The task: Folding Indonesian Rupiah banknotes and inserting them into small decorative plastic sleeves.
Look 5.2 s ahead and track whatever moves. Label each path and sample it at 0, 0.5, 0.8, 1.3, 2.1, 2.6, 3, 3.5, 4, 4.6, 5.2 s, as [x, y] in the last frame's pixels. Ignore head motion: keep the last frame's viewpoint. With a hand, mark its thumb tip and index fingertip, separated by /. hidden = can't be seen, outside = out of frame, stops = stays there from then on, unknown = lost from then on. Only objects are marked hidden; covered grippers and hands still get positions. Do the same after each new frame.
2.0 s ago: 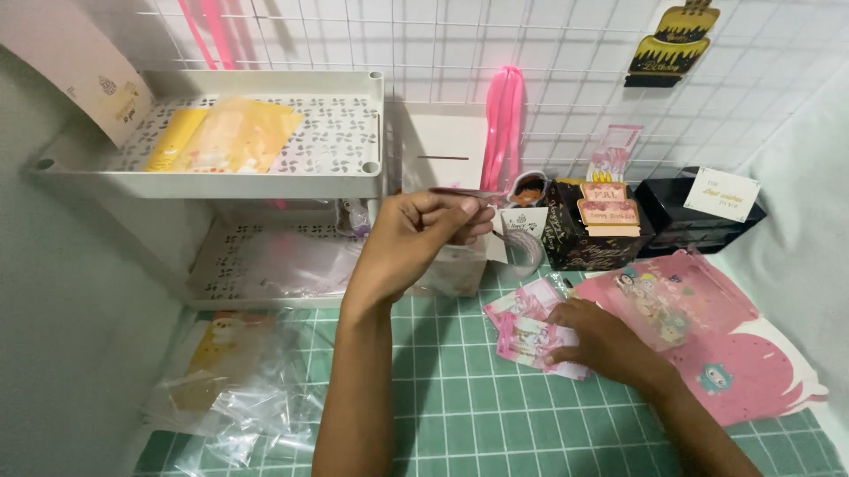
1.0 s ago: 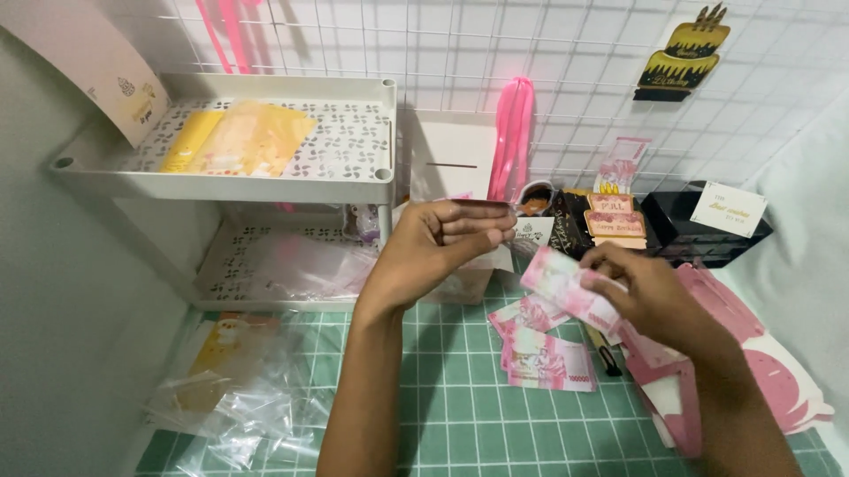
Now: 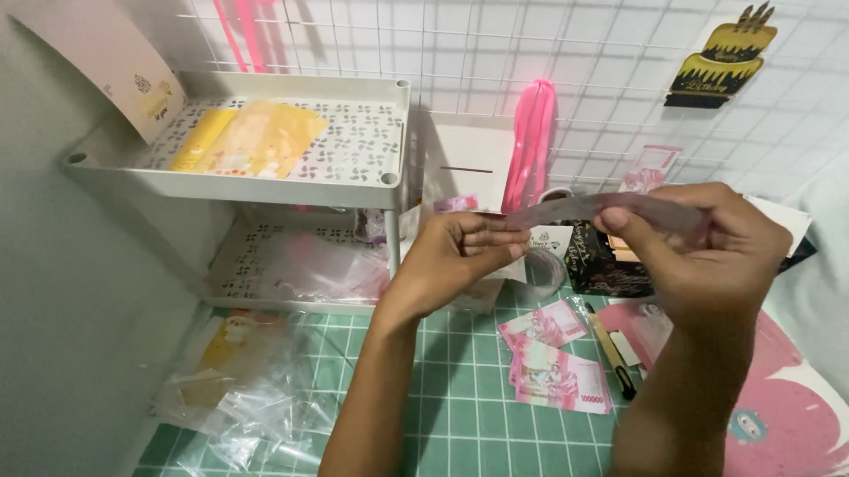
pink 100000 rupiah banknote: [608, 209] [558, 240] [556, 247] [546, 235] [520, 247] [510, 242] [500, 252] [485, 272] [482, 276] [477, 278] [489, 249]
clear plastic sleeve strip: [488, 269] [485, 286] [484, 298] [491, 291] [487, 281] [488, 278] [485, 276] [481, 276] [479, 276] [475, 278] [484, 259]
left hand: [521, 253]/[512, 256] [526, 262]/[521, 263] [528, 287]/[535, 278] [513, 237]/[480, 275] [477, 209]/[491, 265] [462, 197]/[466, 257] [462, 195]/[461, 247] [449, 189]/[527, 216] [443, 184]/[534, 216] [445, 187]/[528, 216] [435, 180]/[509, 199]
right hand: [607, 207]/[643, 210] [575, 230]/[571, 223] [594, 243]/[573, 231] [560, 234]/[565, 214] [547, 223]/[572, 190] [549, 215]/[552, 213] [534, 216]/[530, 208] [508, 244]/[510, 215] [500, 255]/[510, 232] [496, 266]/[507, 241] [509, 241]/[536, 223]

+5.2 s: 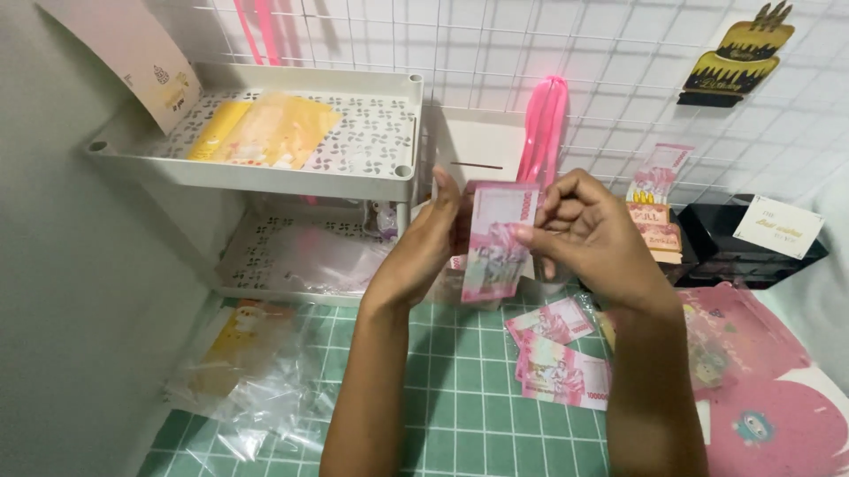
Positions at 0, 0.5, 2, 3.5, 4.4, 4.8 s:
pink 100000 rupiah banknote: [499, 242] [509, 202] [511, 215] [520, 226] hidden hidden
pink 100000 rupiah banknote: [566, 375] [566, 375] [570, 377] [628, 230] [581, 269] [579, 298]
clear plastic sleeve strip: [494, 252] [499, 224] [495, 243] [509, 243] [499, 267] [501, 283]
left hand: [448, 172]/[520, 193] [501, 258]/[506, 237] [510, 206]/[525, 228] [527, 258]/[532, 249] [528, 294]/[506, 297] [526, 322]/[503, 321]
right hand: [518, 235]/[547, 217] [548, 183]/[561, 180] [573, 381]/[572, 345] [641, 215]/[646, 189] [583, 263]/[575, 239] [568, 287]/[555, 273]

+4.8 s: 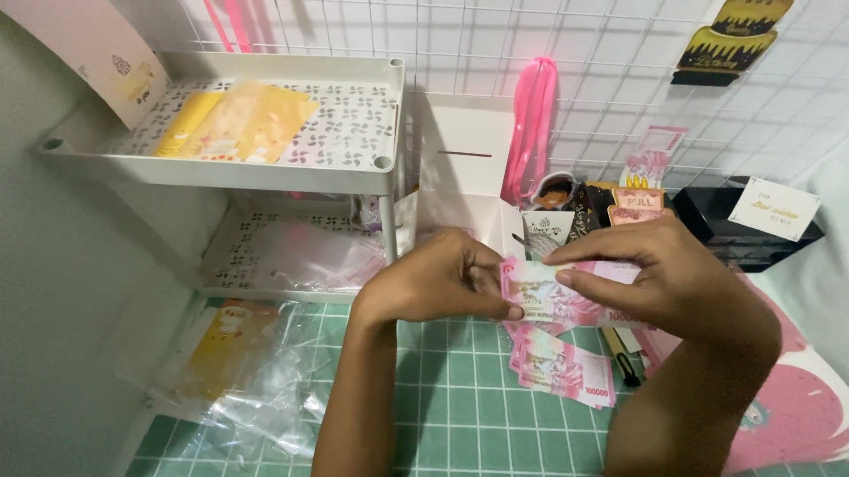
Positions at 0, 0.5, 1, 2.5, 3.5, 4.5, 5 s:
pink 100000 rupiah banknote: [573, 293] [559, 269] [563, 226] [519, 235] [492, 271] [477, 257] [477, 217]
clear plastic sleeve strip: [491, 278] [487, 272] [486, 262] [490, 266] [486, 268] [478, 260] [473, 233]
left hand: [518, 319]/[494, 318] [531, 299]/[507, 312] [480, 207]/[464, 254] [458, 188]/[472, 252] [465, 189]/[544, 206] [427, 176]/[521, 193] [469, 235]/[487, 230]
right hand: [561, 281]/[548, 266] [571, 290]/[554, 208] [593, 219]/[612, 185] [559, 204]/[567, 180] [513, 245]/[521, 216] [537, 226]/[589, 190] [509, 208]/[540, 203]

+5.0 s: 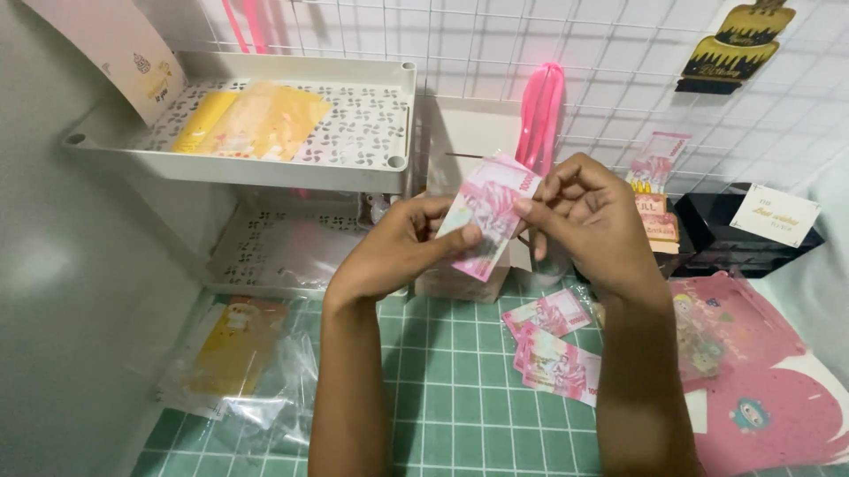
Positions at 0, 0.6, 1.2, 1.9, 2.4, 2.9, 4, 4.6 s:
pink 100000 rupiah banknote: [487, 216] [486, 198] [478, 193] [500, 192] [492, 193] [491, 195] [497, 200] [498, 204]
pink 100000 rupiah banknote: [565, 368] [565, 368] [565, 368] [572, 370] [578, 371] [575, 359] [631, 193] [631, 188]
clear plastic sleeve strip: [483, 232] [481, 225] [477, 233] [491, 239] [484, 244] [483, 250] stops
left hand: [480, 232]/[496, 229] [490, 243]/[500, 241] [481, 192]/[498, 200] [509, 217]/[529, 199] [513, 232]/[518, 199] [513, 237]/[510, 232] [513, 240]/[513, 243] [510, 242]/[523, 220]
right hand: [518, 208]/[548, 204] [517, 192]/[518, 180] [605, 191]/[613, 224] [578, 385]/[581, 351] [583, 359]/[582, 357] [578, 347]/[575, 350] [656, 201]/[674, 169] [633, 186]/[680, 164]

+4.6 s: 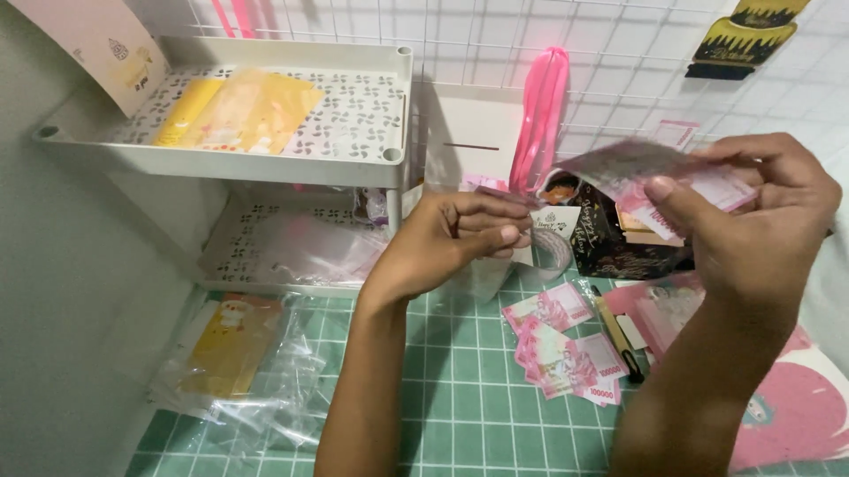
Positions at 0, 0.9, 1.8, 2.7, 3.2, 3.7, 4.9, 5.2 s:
pink 100000 rupiah banknote: [657, 183] [676, 176] [642, 174] [599, 230] [590, 231] [561, 217] [501, 255] [497, 253]
clear plastic sleeve strip: [491, 252] [495, 240] [503, 247] [504, 227] [510, 228] [510, 252] [499, 254] [497, 253]
left hand: [517, 238]/[531, 214] [516, 220]/[525, 203] [535, 232]/[538, 221] [543, 293]/[554, 270] [556, 264]/[565, 266] [496, 181]/[518, 245] [473, 172]/[547, 187] [469, 170]/[544, 182]
right hand: [648, 178]/[701, 155] [682, 146]/[703, 147] [610, 174]/[636, 161] [585, 242]/[602, 227] [585, 229]/[607, 228] [573, 205]/[611, 162] [513, 234]/[530, 205] [513, 237]/[530, 208]

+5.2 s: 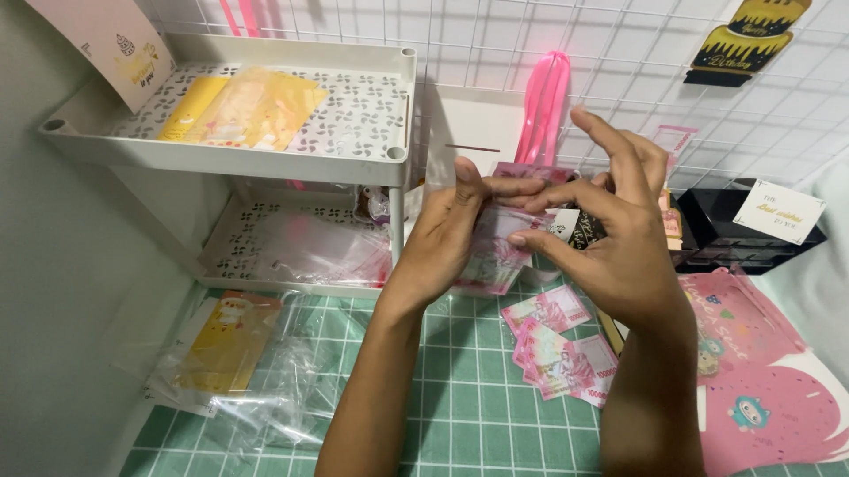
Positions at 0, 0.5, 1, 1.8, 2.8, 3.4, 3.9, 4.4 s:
pink 100000 rupiah banknote: [496, 250] [492, 249] [493, 258] [495, 201] [490, 182] [519, 189] [516, 188] [504, 183]
clear plastic sleeve strip: [495, 253] [491, 251] [490, 258] [487, 225] [483, 218] [510, 219] [510, 222] [498, 218]
left hand: [469, 170]/[542, 185] [466, 170]/[534, 179] [474, 178]/[535, 187] [506, 223]/[507, 203] [502, 191]/[510, 197] [531, 183]/[539, 232] [533, 211]/[548, 210] [526, 230]/[531, 198]
right hand: [511, 238]/[528, 209] [512, 227]/[534, 198] [515, 230]/[535, 201] [526, 193]/[530, 174] [505, 210]/[502, 199] [529, 202]/[518, 193] [536, 194]/[529, 196] [536, 191]/[534, 189]

